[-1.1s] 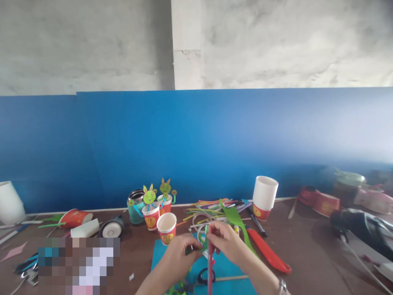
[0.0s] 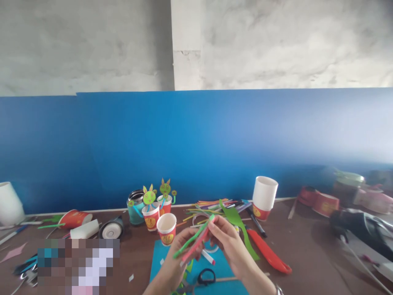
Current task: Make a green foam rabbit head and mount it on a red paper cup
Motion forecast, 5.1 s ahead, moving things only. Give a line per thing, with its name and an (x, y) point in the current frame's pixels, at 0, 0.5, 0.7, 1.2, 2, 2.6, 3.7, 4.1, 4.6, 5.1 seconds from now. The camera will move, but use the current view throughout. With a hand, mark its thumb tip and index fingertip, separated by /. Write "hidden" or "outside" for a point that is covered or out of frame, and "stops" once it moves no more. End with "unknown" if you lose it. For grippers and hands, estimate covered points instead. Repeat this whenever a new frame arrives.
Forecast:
bundle of green, red and white straws: (199, 238) (197, 241) (201, 244) (205, 246) (199, 240) (201, 247) (200, 241) (199, 242) (200, 251) (213, 232)
left hand: (203, 246)/(204, 238) (194, 235)/(196, 233) (197, 235)/(199, 243) (208, 242)/(209, 252) (195, 230)/(199, 234) (203, 235)/(203, 245) (201, 233)/(199, 242) (200, 232)/(198, 247) (199, 239)/(202, 232) (170, 227)/(150, 219)
right hand: (209, 223)/(210, 228) (206, 228)/(206, 231) (202, 234)/(203, 238) (199, 237)/(201, 242) (203, 232)/(198, 238) (200, 232)/(202, 239) (200, 230)/(203, 239) (199, 232)/(203, 240) (196, 256)/(201, 262) (210, 220)/(215, 231)

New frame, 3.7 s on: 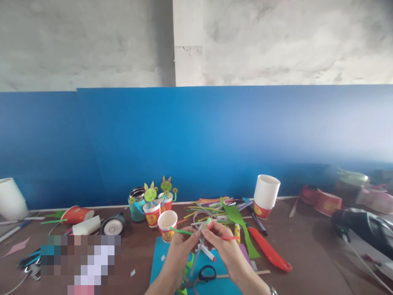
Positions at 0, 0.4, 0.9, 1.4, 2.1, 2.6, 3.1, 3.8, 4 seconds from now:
bundle of green, red and white straws: (201, 238) (200, 240) (201, 248) (214, 230) (212, 237) (198, 234) (198, 232) (197, 234) (191, 239)
red paper cup with white rim: (168, 226) (168, 226) (168, 226) (167, 225) (191, 243) (191, 245) stops
left hand: (201, 231)/(199, 239) (201, 230)/(198, 244) (199, 237)/(203, 230) (170, 224)/(150, 216) (195, 250)/(187, 226) (197, 254)/(189, 226) (197, 256)/(188, 227) (197, 256)/(190, 228) (196, 257)/(191, 231)
right hand: (201, 228)/(204, 237) (200, 230)/(204, 238) (196, 253)/(202, 260) (211, 218)/(216, 229) (201, 226)/(201, 230) (193, 230)/(190, 235) (194, 229)/(189, 233) (195, 234)/(191, 239) (191, 239)/(188, 246)

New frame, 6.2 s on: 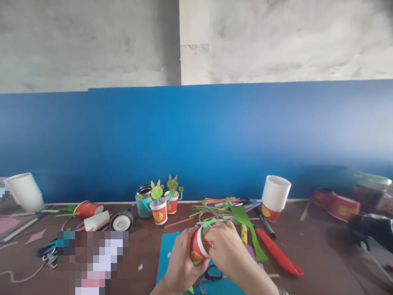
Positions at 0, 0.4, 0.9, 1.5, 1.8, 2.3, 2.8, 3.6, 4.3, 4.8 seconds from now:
bundle of green, red and white straws: (208, 225) (207, 227) (202, 233) (202, 229) (201, 231) (204, 228) (209, 228) (206, 226) (201, 221) (204, 221)
left hand: (204, 257)/(200, 230) (204, 262)/(202, 231) (212, 276)/(204, 234) (214, 273)/(207, 236) (215, 278)/(207, 238) (207, 264)/(202, 233) (205, 260)/(201, 230) (203, 260)/(201, 230) (208, 263)/(205, 235) (207, 261)/(203, 230)
right hand: (213, 244)/(210, 252) (213, 248)/(210, 258) (202, 251)/(200, 260) (203, 246)/(199, 258) (203, 249)/(199, 260) (202, 247)/(198, 254) (206, 252)/(206, 257) (202, 247)/(202, 253) (202, 242)/(197, 251) (202, 244)/(196, 231)

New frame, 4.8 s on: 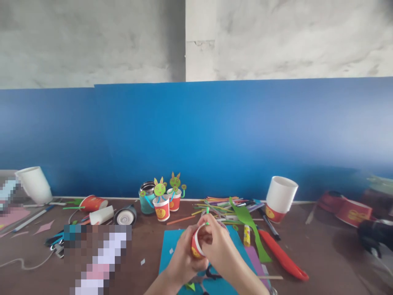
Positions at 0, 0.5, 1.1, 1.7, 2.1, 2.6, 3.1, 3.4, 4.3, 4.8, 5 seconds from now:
bundle of green, red and white straws: (207, 220) (209, 225) (210, 213) (213, 215) (200, 212) (206, 209) (205, 215) (203, 217) (206, 211) (204, 220) (198, 224)
red paper cup with white rim: (199, 243) (200, 245) (198, 235) (197, 233) (195, 230) (205, 226) (206, 222) (203, 222) (205, 220) (202, 220) (197, 225)
left hand: (209, 260)/(205, 229) (205, 259)/(206, 232) (192, 239)/(198, 222) (194, 237)/(196, 222) (191, 235)/(191, 218) (195, 233)/(191, 219) (197, 228)/(198, 238) (194, 232)/(196, 240) (199, 232)/(203, 237) (188, 228)/(192, 223) (202, 238)/(195, 212)
right hand: (204, 243)/(199, 229) (203, 240)/(203, 231) (207, 234)/(203, 240) (207, 237)/(202, 240) (202, 235)/(200, 233) (208, 228)/(203, 233) (206, 229)/(203, 239) (205, 234)/(200, 239) (208, 230)/(200, 234) (210, 230)/(204, 239) (211, 234)/(199, 235)

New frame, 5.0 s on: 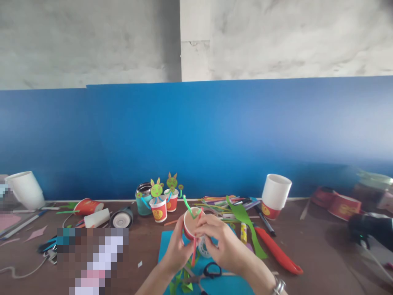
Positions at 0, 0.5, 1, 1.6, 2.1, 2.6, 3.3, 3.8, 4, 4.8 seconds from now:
bundle of green, red and white straws: (195, 224) (202, 238) (205, 239) (208, 252) (214, 264) (210, 243) (207, 248) (212, 249) (207, 243) (216, 258)
red paper cup with white rim: (193, 225) (196, 232) (202, 238) (200, 237) (199, 239) (201, 239) (203, 241) (206, 247) (197, 233) (201, 238)
left hand: (199, 237)/(192, 212) (198, 244)/(192, 219) (202, 251)/(197, 224) (200, 248)/(196, 224) (199, 249)/(197, 226) (192, 234)/(194, 223) (181, 223)/(184, 221) (206, 270)/(204, 231) (202, 251)/(200, 230) (205, 251)/(202, 228)
right hand: (208, 233)/(196, 235) (205, 227)/(203, 232) (207, 215)/(204, 215) (208, 230)/(210, 243) (207, 230)/(206, 243) (204, 228)/(207, 241) (202, 222)/(206, 236) (205, 221)/(204, 225) (208, 224)/(206, 229) (209, 226)/(205, 234)

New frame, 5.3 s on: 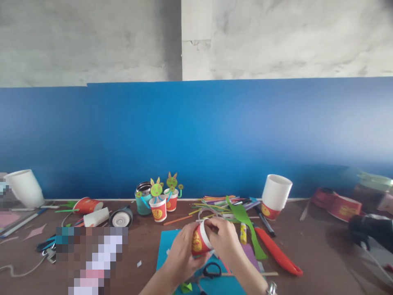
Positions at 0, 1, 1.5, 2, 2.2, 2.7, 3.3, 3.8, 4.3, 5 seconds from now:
bundle of green, red and white straws: (212, 249) (206, 235) (207, 238) (207, 237) (215, 254) (196, 232) (186, 227) (195, 238) (200, 226) (204, 225)
red paper cup with white rim: (202, 238) (200, 240) (199, 243) (200, 244) (207, 251) (201, 245) (190, 228) (200, 238) (203, 232) (209, 237)
right hand: (208, 226)/(203, 231) (203, 231)/(199, 238) (203, 234)/(202, 245) (204, 232)/(201, 240) (212, 218)/(205, 219) (207, 226)/(208, 235) (224, 213)/(219, 207) (208, 230)/(204, 231) (209, 220)/(206, 215) (210, 242)/(204, 214)

